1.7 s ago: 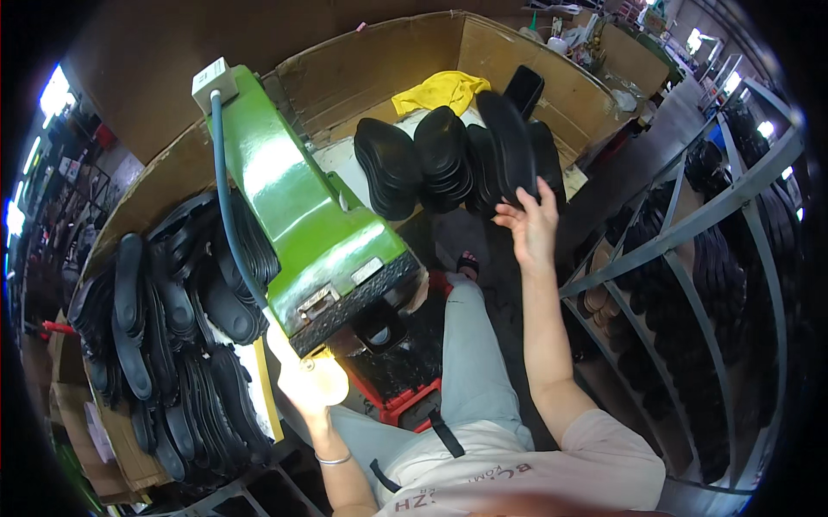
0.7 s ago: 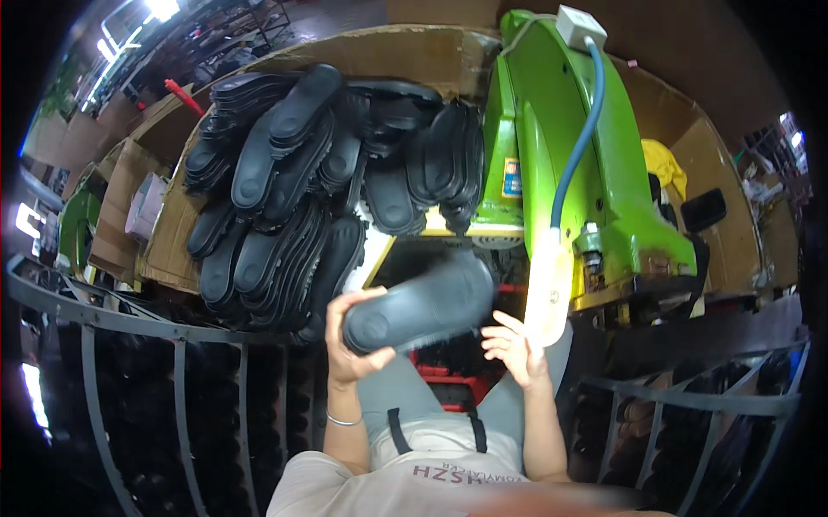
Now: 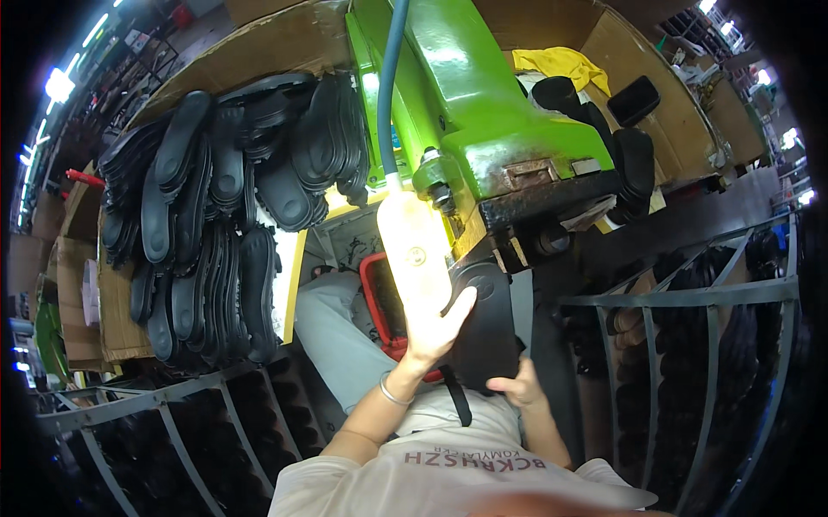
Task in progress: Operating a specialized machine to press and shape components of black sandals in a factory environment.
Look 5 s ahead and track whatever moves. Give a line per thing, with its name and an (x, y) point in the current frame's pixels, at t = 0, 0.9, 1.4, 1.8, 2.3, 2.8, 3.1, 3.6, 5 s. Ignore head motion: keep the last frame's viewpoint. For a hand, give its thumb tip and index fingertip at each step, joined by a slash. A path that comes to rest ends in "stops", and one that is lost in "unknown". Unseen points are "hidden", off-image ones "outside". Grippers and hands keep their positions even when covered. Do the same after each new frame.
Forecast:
black sandal sole: (485, 326) (422, 313) (520, 273) (432, 310) (466, 321) (468, 315) (457, 305) (449, 328) (427, 330)
left hand: (461, 291)/(457, 290) (373, 323)/(365, 306) (464, 279)/(458, 266) (365, 311)/(364, 298) (471, 297)/(464, 284) (463, 303)/(452, 290) (441, 306)/(427, 284) (435, 327)/(426, 317) (382, 339)/(371, 332)
right hand: (492, 383)/(490, 353) (504, 272)/(514, 231) (586, 216)/(592, 191) (508, 263)/(516, 242) (488, 272)/(497, 254) (504, 260)/(509, 250) (519, 255)/(527, 240) (465, 280)/(471, 246) (489, 276)/(494, 251)

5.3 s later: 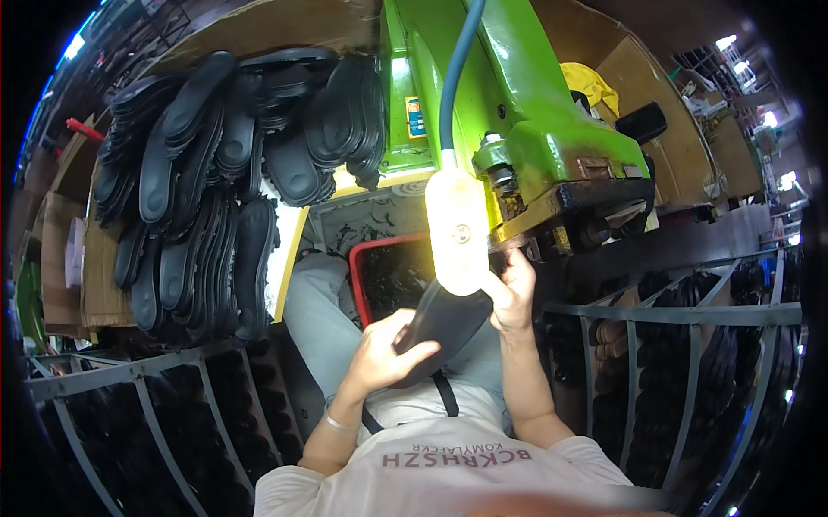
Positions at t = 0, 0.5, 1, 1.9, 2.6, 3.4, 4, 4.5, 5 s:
black sandal sole: (444, 324) (485, 319) (515, 303) (489, 318) (486, 320) (482, 287) (506, 286) (517, 283) (452, 309)
left hand: (435, 343)/(426, 323) (465, 290)/(463, 286) (465, 297)/(458, 277) (473, 276)/(467, 263) (477, 275)/(469, 269) (425, 296)/(420, 280) (457, 286)/(445, 276) (472, 279)/(462, 259) (391, 299)/(382, 286)
right hand: (473, 271)/(483, 239) (474, 346)/(472, 320) (551, 335)/(552, 315) (472, 370)/(467, 362) (463, 382)/(458, 371) (553, 255)/(553, 243) (582, 249)/(578, 247) (584, 270)/(580, 264) (522, 251)/(518, 240)

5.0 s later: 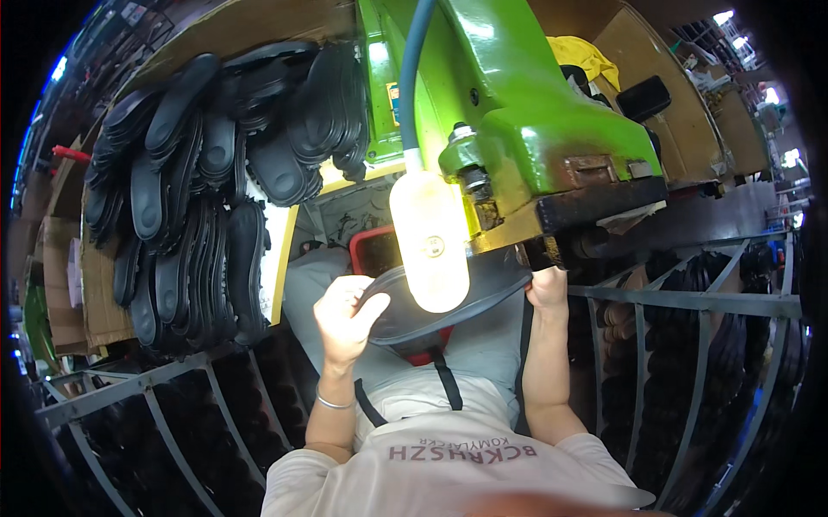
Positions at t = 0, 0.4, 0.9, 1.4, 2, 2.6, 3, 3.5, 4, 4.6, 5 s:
black sandal sole: (446, 308) (424, 319) (605, 210) (645, 160) stops
black sandal sole: (313, 106) (313, 106) (313, 106) (313, 106) (323, 100) (456, 334) (481, 314) (518, 283) (430, 301) (459, 320) (505, 310)
left hand: (384, 296)/(375, 284) (397, 349)/(382, 347) (408, 309)/(412, 305) (337, 184)/(330, 174) (307, 147)/(298, 133) (426, 323)/(414, 271) (486, 270)/(479, 266) (460, 274)/(449, 259) (369, 308)/(365, 295) (443, 276)/(446, 263) (451, 294)/(447, 280)
right hand: (522, 241)/(518, 228) (449, 269)/(459, 237) (663, 239)/(671, 228) (618, 194)/(623, 189) (462, 257)/(461, 244) (473, 352)/(469, 324) (453, 371)/(455, 341) (569, 289)/(577, 260) (505, 273)/(510, 243) (456, 320)/(457, 300) (546, 334)/(551, 314)

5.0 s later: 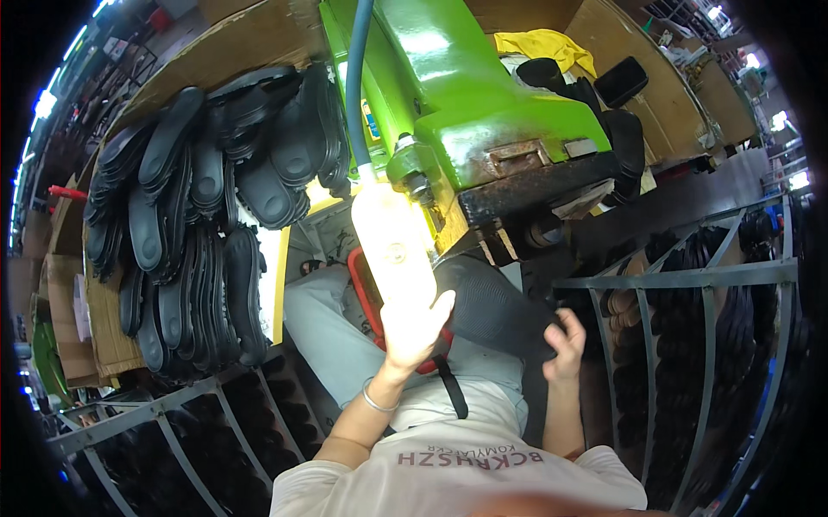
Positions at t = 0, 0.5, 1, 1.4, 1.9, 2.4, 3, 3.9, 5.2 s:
black sandal sole: (498, 310) (451, 289) (408, 323) (462, 286) (444, 321) (608, 207) (629, 132) stops
black sandal sole: (322, 116) (322, 116) (322, 116) (322, 116) (322, 116) (322, 116) (322, 116) (385, 340) (508, 280)
left hand: (444, 299)/(439, 286) (395, 292)/(386, 270) (378, 337)/(368, 332) (408, 286)/(404, 270) (427, 361)/(411, 361) (411, 309)/(410, 297) (327, 168)/(302, 158) (340, 381)/(337, 366) (453, 289)/(438, 273)
right hand: (546, 330)/(549, 309) (526, 233)/(522, 215) (459, 271)/(471, 236) (536, 221)/(533, 201) (440, 270)/(464, 258) (652, 214)/(668, 206) (623, 180)/(637, 184) (450, 295)/(426, 293) (565, 253)/(573, 228)

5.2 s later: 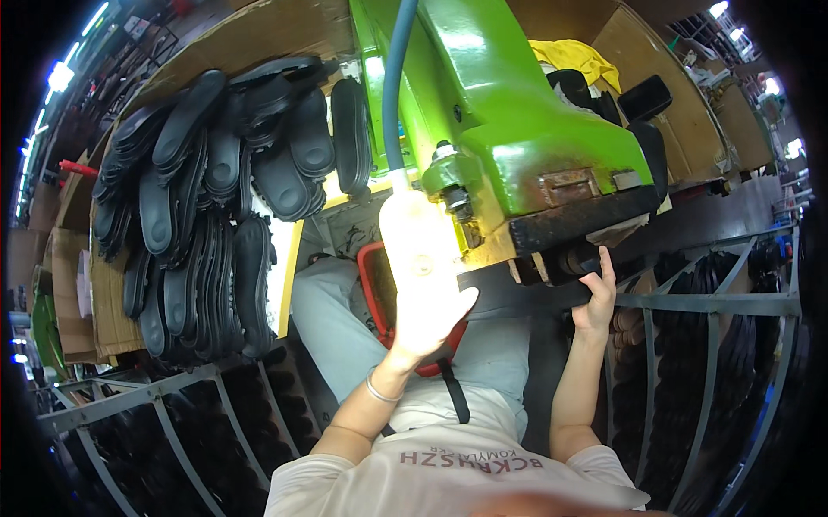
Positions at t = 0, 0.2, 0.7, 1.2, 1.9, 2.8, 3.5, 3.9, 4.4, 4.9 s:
black sandal sole: (524, 292) (485, 295) (432, 331) (457, 335) (525, 308) (439, 338) (680, 152) (649, 149) stops
black sandal sole: (351, 134) (351, 134) (351, 134) (351, 134) (351, 134) (351, 134) (351, 134) (316, 148) (439, 338) (475, 318)
left hand: (467, 296)/(453, 278) (434, 305)/(425, 278) (400, 355)/(399, 337) (437, 304)/(437, 293) (460, 294)/(451, 276) (415, 374)/(402, 369) (355, 208)/(359, 169) (310, 236)/(312, 217) (405, 358)/(387, 297) (474, 281)/(469, 276)
right hand: (581, 269)/(590, 244) (555, 266)/(564, 233) (474, 287)/(484, 241) (476, 279)/(481, 256) (570, 316)/(581, 291) (462, 283)/(463, 251) (679, 197)/(696, 195) (621, 211)/(626, 205) (487, 339)/(483, 310) (469, 374)/(469, 345)

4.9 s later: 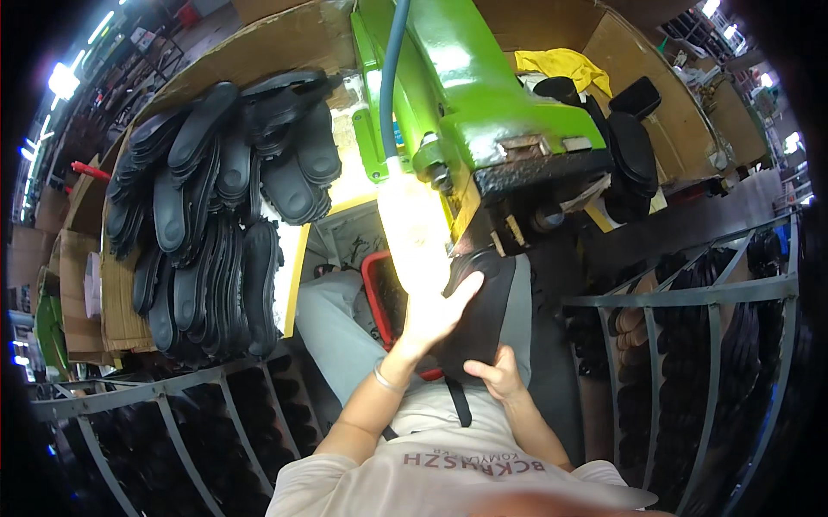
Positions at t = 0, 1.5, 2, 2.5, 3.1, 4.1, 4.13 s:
black sandal sole: (475, 317) (448, 306) (430, 325) (456, 305) (480, 319) (430, 305) (436, 306)
left hand: (472, 277)/(467, 273) (396, 321)/(390, 306) (390, 354)/(388, 342) (455, 303)/(437, 274) (466, 276)/(457, 268) (383, 304)/(372, 290) (393, 304)/(383, 291)
right hand: (471, 372)/(470, 345) (511, 259)/(519, 233) (465, 272)/(476, 242) (506, 254)/(516, 236) (478, 334)/(490, 299) (500, 298)/(499, 268) (500, 305)/(498, 278)

